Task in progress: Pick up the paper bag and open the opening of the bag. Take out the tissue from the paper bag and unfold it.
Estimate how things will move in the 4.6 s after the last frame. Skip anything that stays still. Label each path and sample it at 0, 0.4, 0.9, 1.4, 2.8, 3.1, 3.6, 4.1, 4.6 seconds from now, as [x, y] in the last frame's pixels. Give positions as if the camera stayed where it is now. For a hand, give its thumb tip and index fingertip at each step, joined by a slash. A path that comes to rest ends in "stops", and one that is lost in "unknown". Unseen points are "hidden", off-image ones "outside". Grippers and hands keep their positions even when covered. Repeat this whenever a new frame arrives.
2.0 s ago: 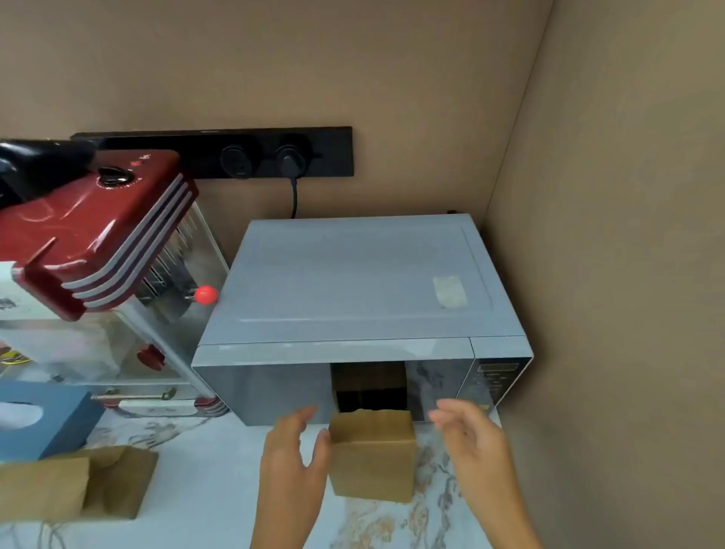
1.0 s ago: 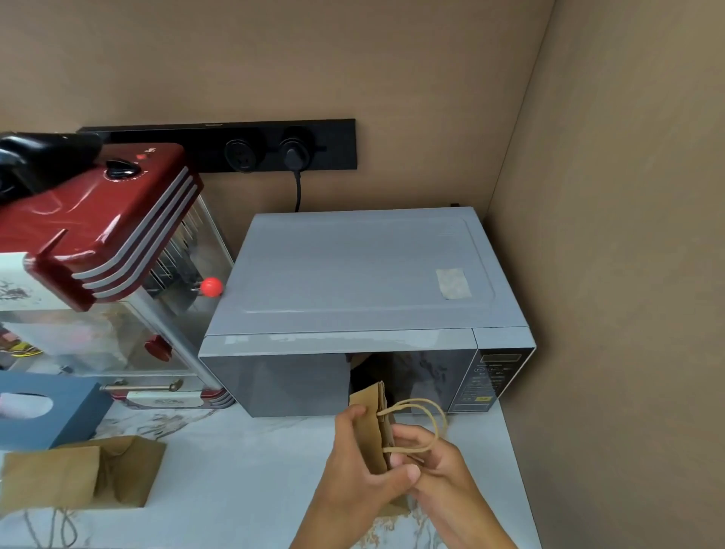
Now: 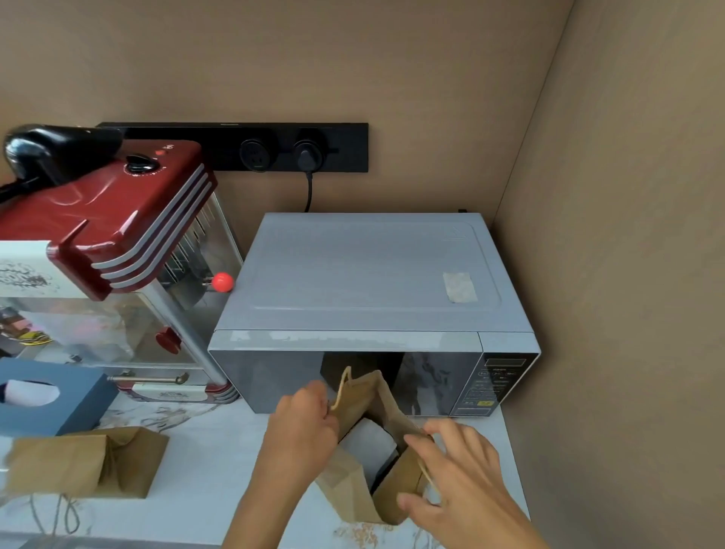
brown paper bag with handles: [372, 451] [376, 454] [376, 441] [391, 435] [397, 456] stops
white tissue: [368, 447] [368, 447] [358, 448] hidden [404, 376] [419, 375] [432, 383] [421, 406] [418, 369]
left hand: [317, 419]/[320, 419] [349, 424]/[354, 429] [327, 448]/[347, 397] [340, 454]/[368, 402] [390, 360]/[363, 322] [392, 349]/[365, 314] [396, 345]/[387, 313] [409, 369]/[408, 373] [389, 357]/[385, 363]
right hand: [400, 496]/[397, 428] [404, 447]/[415, 463] [418, 473]/[397, 480] [342, 458]/[373, 435] [453, 354]/[458, 331] [445, 357]/[434, 340] [445, 351]/[454, 354] [423, 351]/[413, 332] [441, 359]/[423, 346]

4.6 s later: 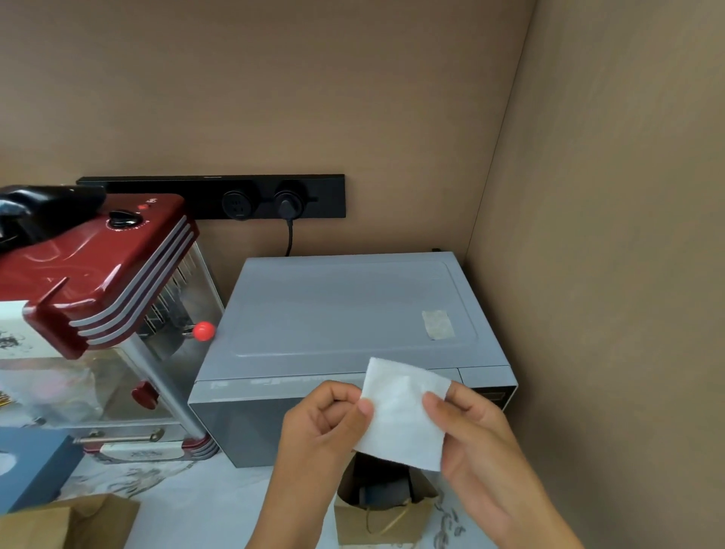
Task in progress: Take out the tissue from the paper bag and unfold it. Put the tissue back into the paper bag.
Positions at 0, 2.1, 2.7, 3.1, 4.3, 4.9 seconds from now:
brown paper bag with handles: [385, 505] [365, 483] [369, 482] [368, 480] [364, 470] [361, 475]
paper cup: [384, 494] hidden [358, 512] [365, 480] [350, 487] [352, 491]
left hand: [373, 402]/[370, 408] [330, 514]/[333, 430] [334, 508]/[334, 430] [335, 506]/[334, 430] [331, 501]/[325, 424] [332, 499]/[323, 424]
right hand: [423, 401]/[406, 387] [341, 509]/[370, 500] [363, 489]/[368, 486] [347, 503]/[347, 497] [372, 514]/[377, 514] [379, 504]/[380, 505]

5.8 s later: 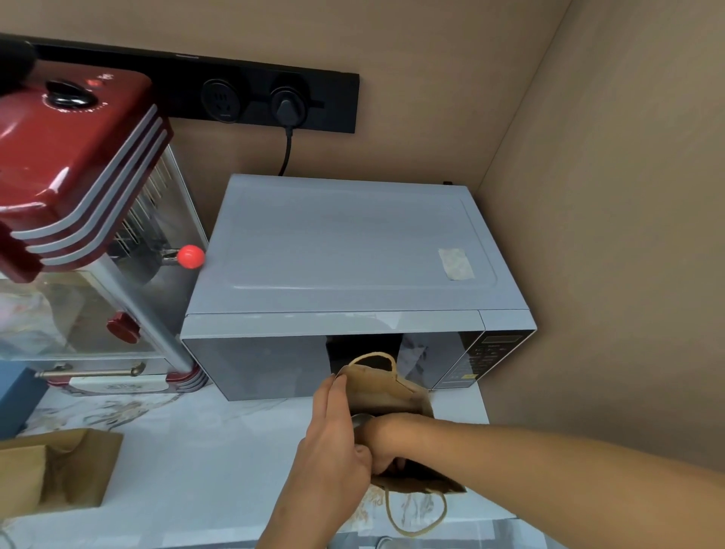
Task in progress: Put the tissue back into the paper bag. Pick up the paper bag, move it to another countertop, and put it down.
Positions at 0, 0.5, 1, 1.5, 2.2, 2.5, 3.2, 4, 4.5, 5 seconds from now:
brown paper bag with handles: [392, 426] [394, 430] [395, 426] [391, 422] [397, 427] [395, 425] [394, 446] outside outside outside
left hand: [352, 441]/[342, 366] [353, 440]/[342, 368] [351, 437]/[348, 367] [353, 444]/[361, 370] [313, 431]/[326, 410] [369, 468]/[359, 418] [373, 444]/[367, 403] outside outside [700, 428]/outside
right hand: [370, 457]/[365, 448] [397, 468]/[402, 476] unknown

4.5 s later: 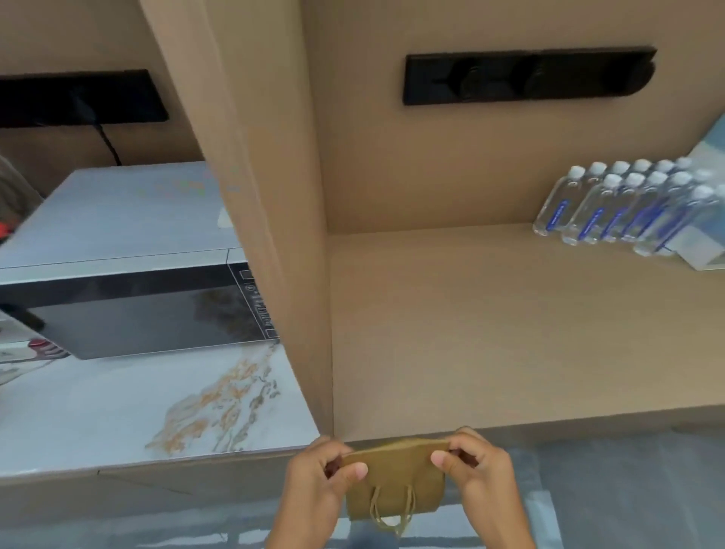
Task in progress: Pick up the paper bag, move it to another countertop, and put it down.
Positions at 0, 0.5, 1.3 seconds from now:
brown paper bag with handles: [395, 478] [511, 338] [556, 295]
left hand: [365, 467]/[362, 476] [471, 341]/[482, 336] [511, 307]/[532, 296]
right hand: [431, 460]/[442, 472] [535, 339]/[536, 341] [560, 306]/[567, 303]

